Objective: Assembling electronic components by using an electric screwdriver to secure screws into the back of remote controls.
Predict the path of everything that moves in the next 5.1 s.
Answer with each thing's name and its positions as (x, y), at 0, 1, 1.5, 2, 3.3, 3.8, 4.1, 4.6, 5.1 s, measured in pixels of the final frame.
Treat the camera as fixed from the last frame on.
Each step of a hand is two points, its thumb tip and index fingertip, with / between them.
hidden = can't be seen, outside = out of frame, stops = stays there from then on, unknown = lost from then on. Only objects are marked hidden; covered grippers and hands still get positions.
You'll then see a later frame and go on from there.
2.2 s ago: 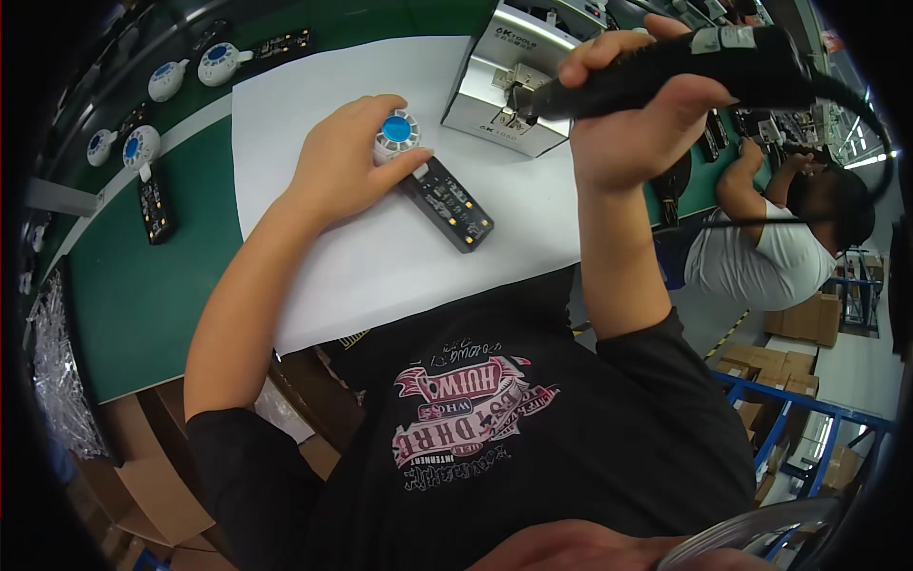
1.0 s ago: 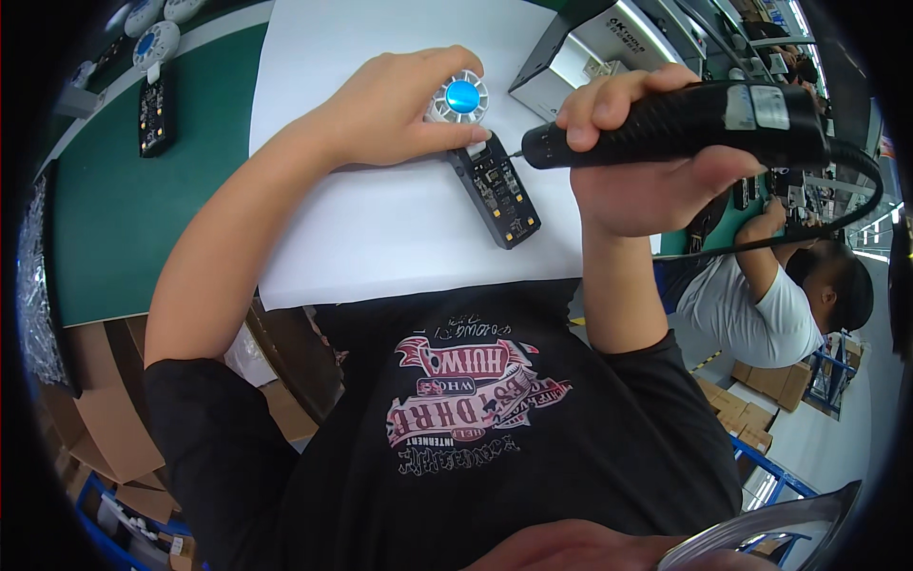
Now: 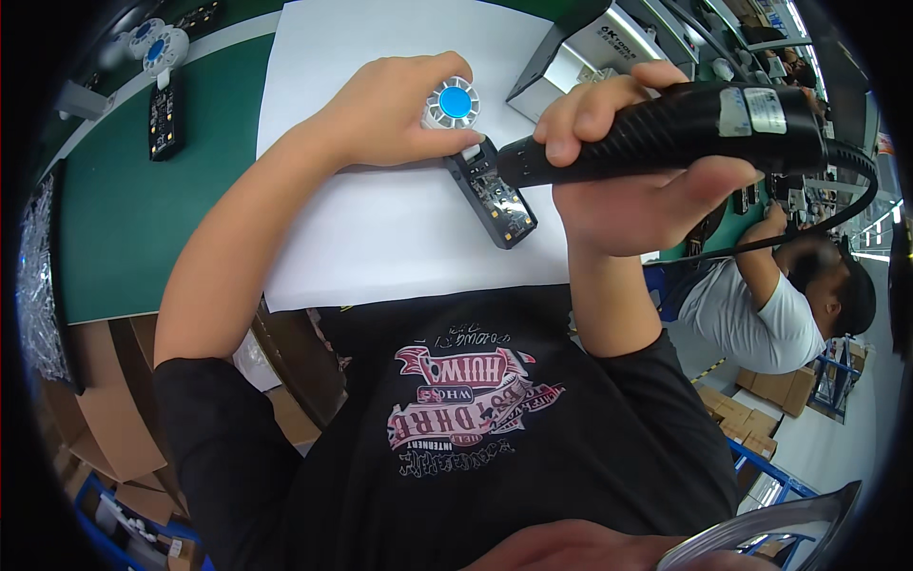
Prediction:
black electric screwdriver: (671, 134) (765, 183) (714, 183) (686, 182) (681, 182) (675, 192) (667, 194) (645, 229) (631, 213)
handheld fan with open black handle: (482, 168) (472, 165) (462, 146) (461, 149) (462, 137) (463, 138) (458, 137) (428, 87) outside
left hand: (464, 136)/(463, 83) (461, 133)/(448, 82) (446, 114)/(433, 67) (446, 117)/(432, 70) (439, 102)/(428, 56) (444, 104)/(430, 58) (443, 99)/(427, 58) (424, 71)/(407, 28) outside
right hand: (752, 207)/(653, 63) (812, 273)/(783, 117) (777, 254)/(715, 122) (751, 267)/(678, 122) (753, 254)/(677, 115) (751, 280)/(666, 123) (732, 263)/(636, 136) (695, 219)/(658, 194) (670, 208)/(639, 186)

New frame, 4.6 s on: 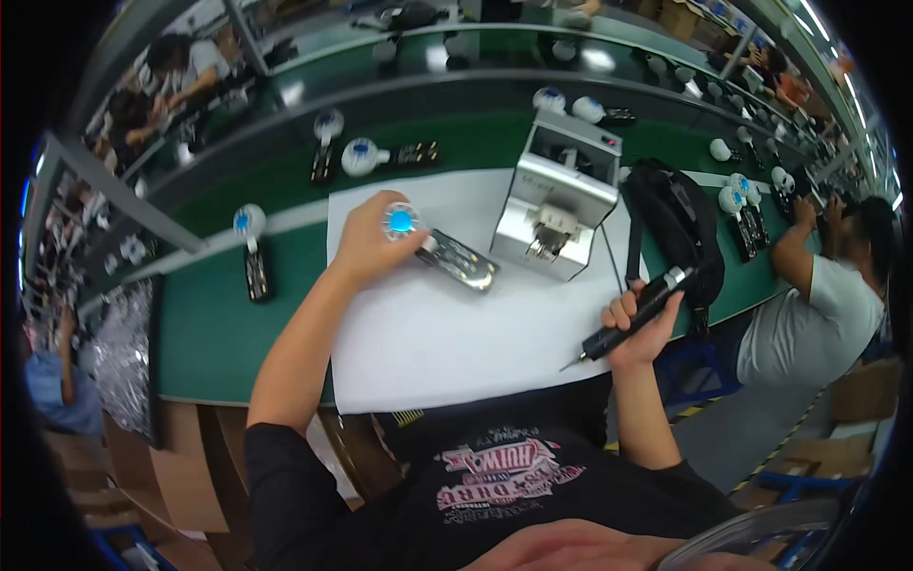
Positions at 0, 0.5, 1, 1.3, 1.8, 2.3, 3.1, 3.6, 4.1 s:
black electric screwdriver: (635, 315) (620, 306) (619, 305) (623, 304) (651, 270) (599, 216) (554, 239) (605, 216) (550, 256)
handheld fan with open black handle: (439, 250) (375, 127) (344, 140) stops
handheld fan with open black handle: (325, 144) (325, 144) (292, 103) (450, 237) (451, 292) (485, 305) (487, 305) (484, 306) (493, 307)
left hand: (428, 242)/(412, 210) (345, 106)/(329, 113) (266, 152)/(249, 164) (427, 265)/(397, 216) (471, 261)/(455, 218) (490, 276)/(464, 234) stops
right hand: (679, 287)/(637, 281) (657, 287)/(620, 281) (654, 282)/(616, 279) (663, 278)/(624, 268) (711, 266)/(642, 228) (648, 225)/(575, 164) (621, 269)/(531, 205) (673, 249)/(591, 164) (625, 289)/(519, 204)

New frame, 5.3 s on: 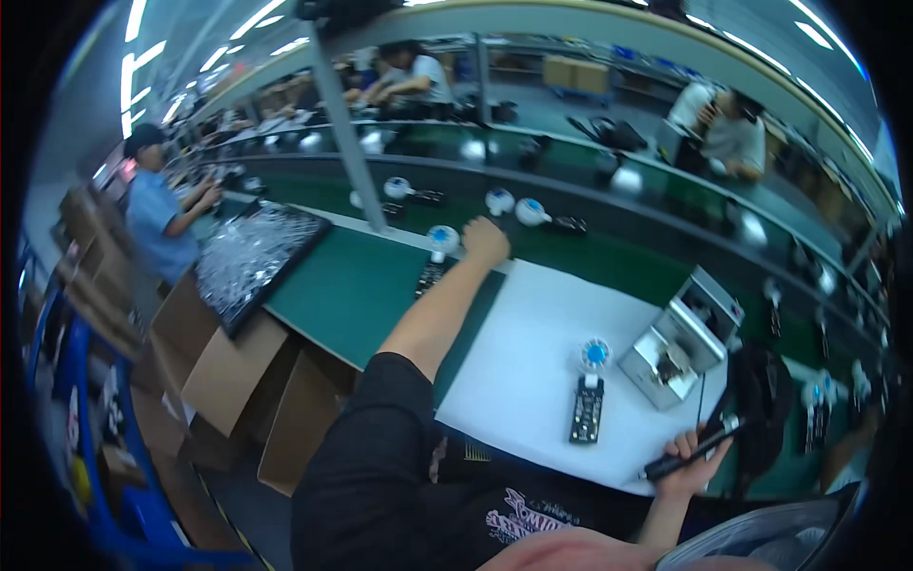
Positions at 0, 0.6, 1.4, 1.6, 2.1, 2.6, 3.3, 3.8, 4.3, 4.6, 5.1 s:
black electric screwdriver: (692, 450) (700, 455) (733, 359) (726, 352) (693, 397) (685, 389) (695, 386) (673, 399) (717, 420) (697, 451) (690, 450)
handheld fan with open black handle: (589, 391) (592, 390) (596, 388) (601, 391) (599, 383) (593, 380) (598, 372) (596, 372) (598, 366) (592, 301) (565, 213)
handheld fan with open black handle: (495, 210) (493, 285) stops
handheld fan with open black handle: hidden hidden hidden hidden hidden hidden hidden hidden (645, 257) (645, 257) (617, 237)
left hand: (512, 236)/(488, 223) (567, 330)/(556, 287) (597, 368)/(605, 338) (604, 371)/(609, 341) (603, 360)/(609, 334) (599, 361)/(604, 333) (602, 352)/(603, 325) (604, 352)/(605, 325) (598, 352)/(597, 321) (582, 276)/(570, 244) (613, 237)/(584, 208)
right hand: (732, 442)/(707, 424) (737, 438)/(712, 415) (744, 376)/(739, 317) (751, 375)/(726, 318) (738, 426)/(696, 355) (732, 420)/(681, 361) (741, 411)/(698, 341) (712, 435)/(673, 355) (762, 418)/(730, 390) (736, 442)/(708, 427) (725, 443)/(700, 430)

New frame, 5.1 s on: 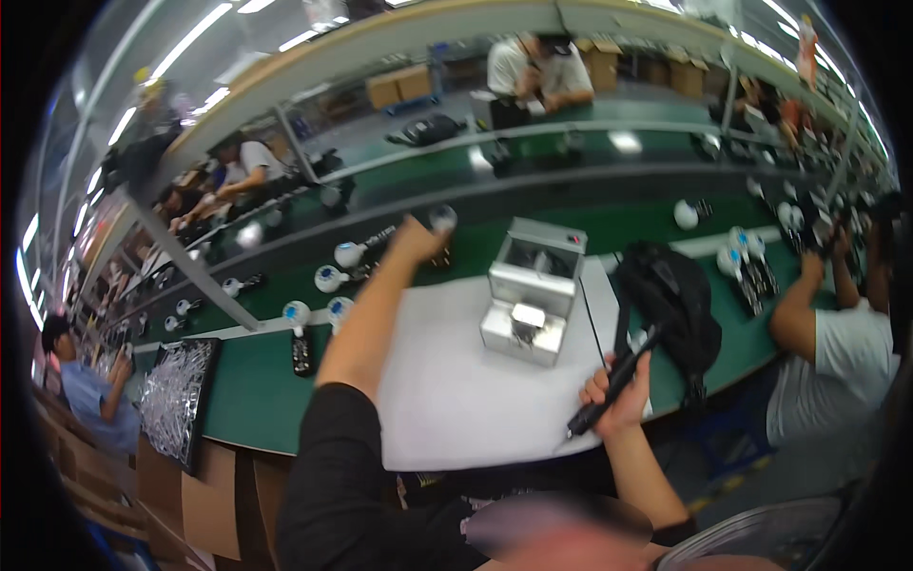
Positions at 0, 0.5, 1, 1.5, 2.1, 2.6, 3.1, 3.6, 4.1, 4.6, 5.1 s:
black electric screwdriver: (613, 383) (614, 381) (619, 345) (528, 291) (526, 338) (525, 334) (570, 312) (535, 341) (512, 348) (526, 342) (523, 342)
handheld fan with open black handle: (442, 234) (447, 314) (464, 372) (487, 384) stops
left hand: (443, 235)/(408, 223) (452, 341)/(423, 298) (475, 350)/(465, 316) (485, 365)/(473, 337) stops
right hand: (649, 356)/(611, 360) (651, 353)/(612, 357) (669, 327)/(606, 312) (521, 300)/(522, 257) (569, 351)/(510, 301) (573, 350)/(508, 304) (615, 352)/(562, 265) (589, 351)/(519, 293) (564, 371)/(497, 309) (572, 360)/(506, 303) (571, 359)/(506, 302)

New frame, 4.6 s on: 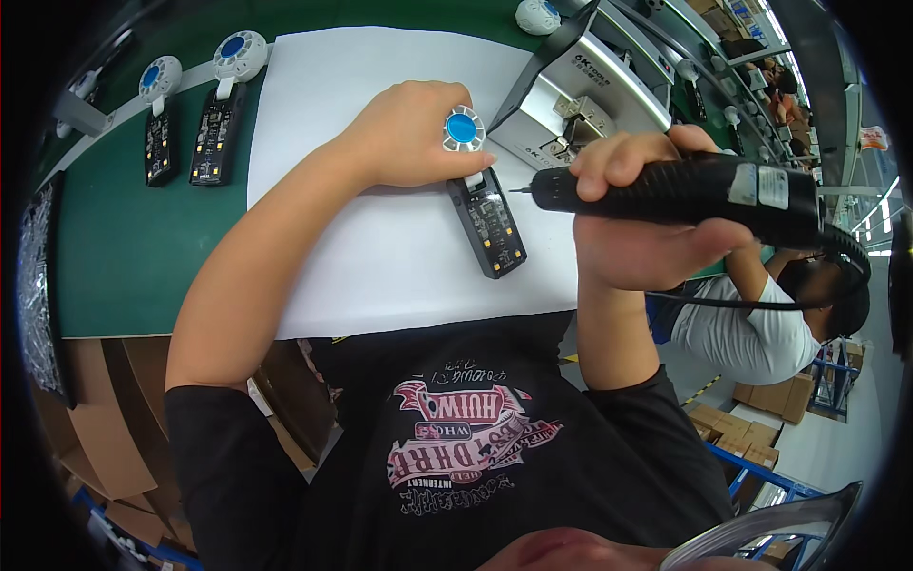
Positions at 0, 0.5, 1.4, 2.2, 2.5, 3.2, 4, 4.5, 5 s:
black electric screwdriver: (678, 194) (660, 186) (656, 164) (754, 192) (726, 168) (674, 214) (724, 151) (673, 220) (657, 211)
handheld fan with open black handle: (479, 197) (476, 188) (482, 187) (519, 190) (525, 170) (508, 175) (563, 161) (504, 174) (515, 170)
left hand: (478, 158)/(456, 116) (485, 160)/(457, 120) (479, 158)/(460, 116) (472, 151)/(453, 112) (471, 132)/(441, 94) (469, 126)/(438, 88) (462, 122)/(433, 85) (466, 121)/(435, 84) (460, 118)/(427, 79)
right hand: (742, 264)/(673, 117) (733, 256)/(660, 111) (734, 231)/(636, 104) (797, 274)/(765, 121) (779, 234)/(718, 100) (733, 267)/(677, 149) (777, 222)/(721, 93) (742, 285)/(671, 151) (733, 270)/(650, 155)

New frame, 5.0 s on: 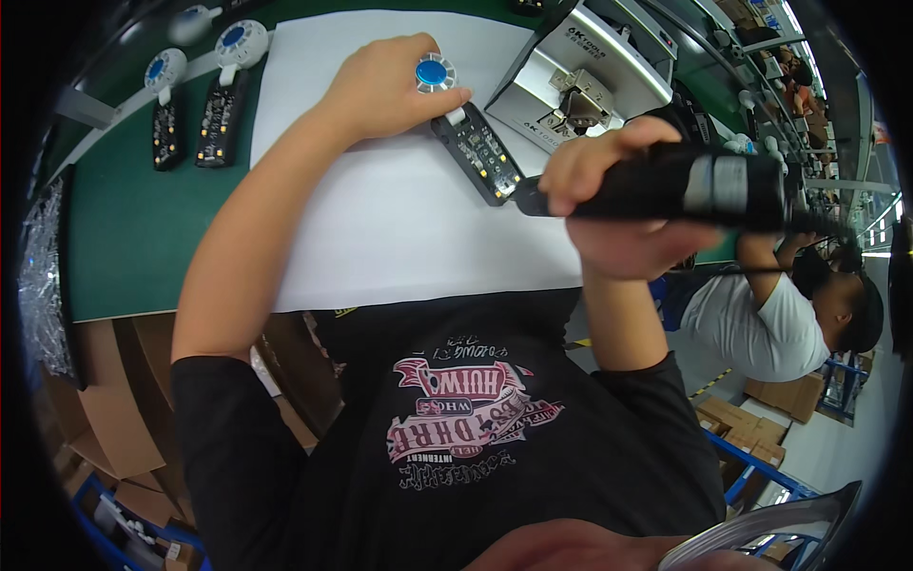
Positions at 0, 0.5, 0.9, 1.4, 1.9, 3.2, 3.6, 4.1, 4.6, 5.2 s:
black electric screwdriver: (656, 188) (658, 237) (641, 220) (637, 218) (654, 231) (657, 158) (661, 156) (710, 133) (637, 158) (627, 150)
handheld fan with open black handle: (466, 133) outside outside hidden hidden hidden hidden hidden hidden hidden
handheld fan with open black handle: hidden outside outside outside (425, 109) (470, 180) (479, 177) (474, 169) stops
left hand: (460, 98)/(428, 60) outside outside (434, 5)/outside (442, 85)/(440, 24) (486, 141)/(470, 94) (489, 141)/(470, 95) (483, 131)/(459, 86) (489, 129)/(464, 82) (489, 127)/(463, 82)
right hand: (738, 254)/(648, 130) (698, 222)/(667, 207) (685, 206)/(652, 190) (680, 205)/(650, 186) (704, 225)/(669, 178) (730, 237)/(653, 77) (735, 238)/(659, 83) (766, 218)/(707, 60) (715, 259)/(624, 56) (704, 251)/(602, 70)

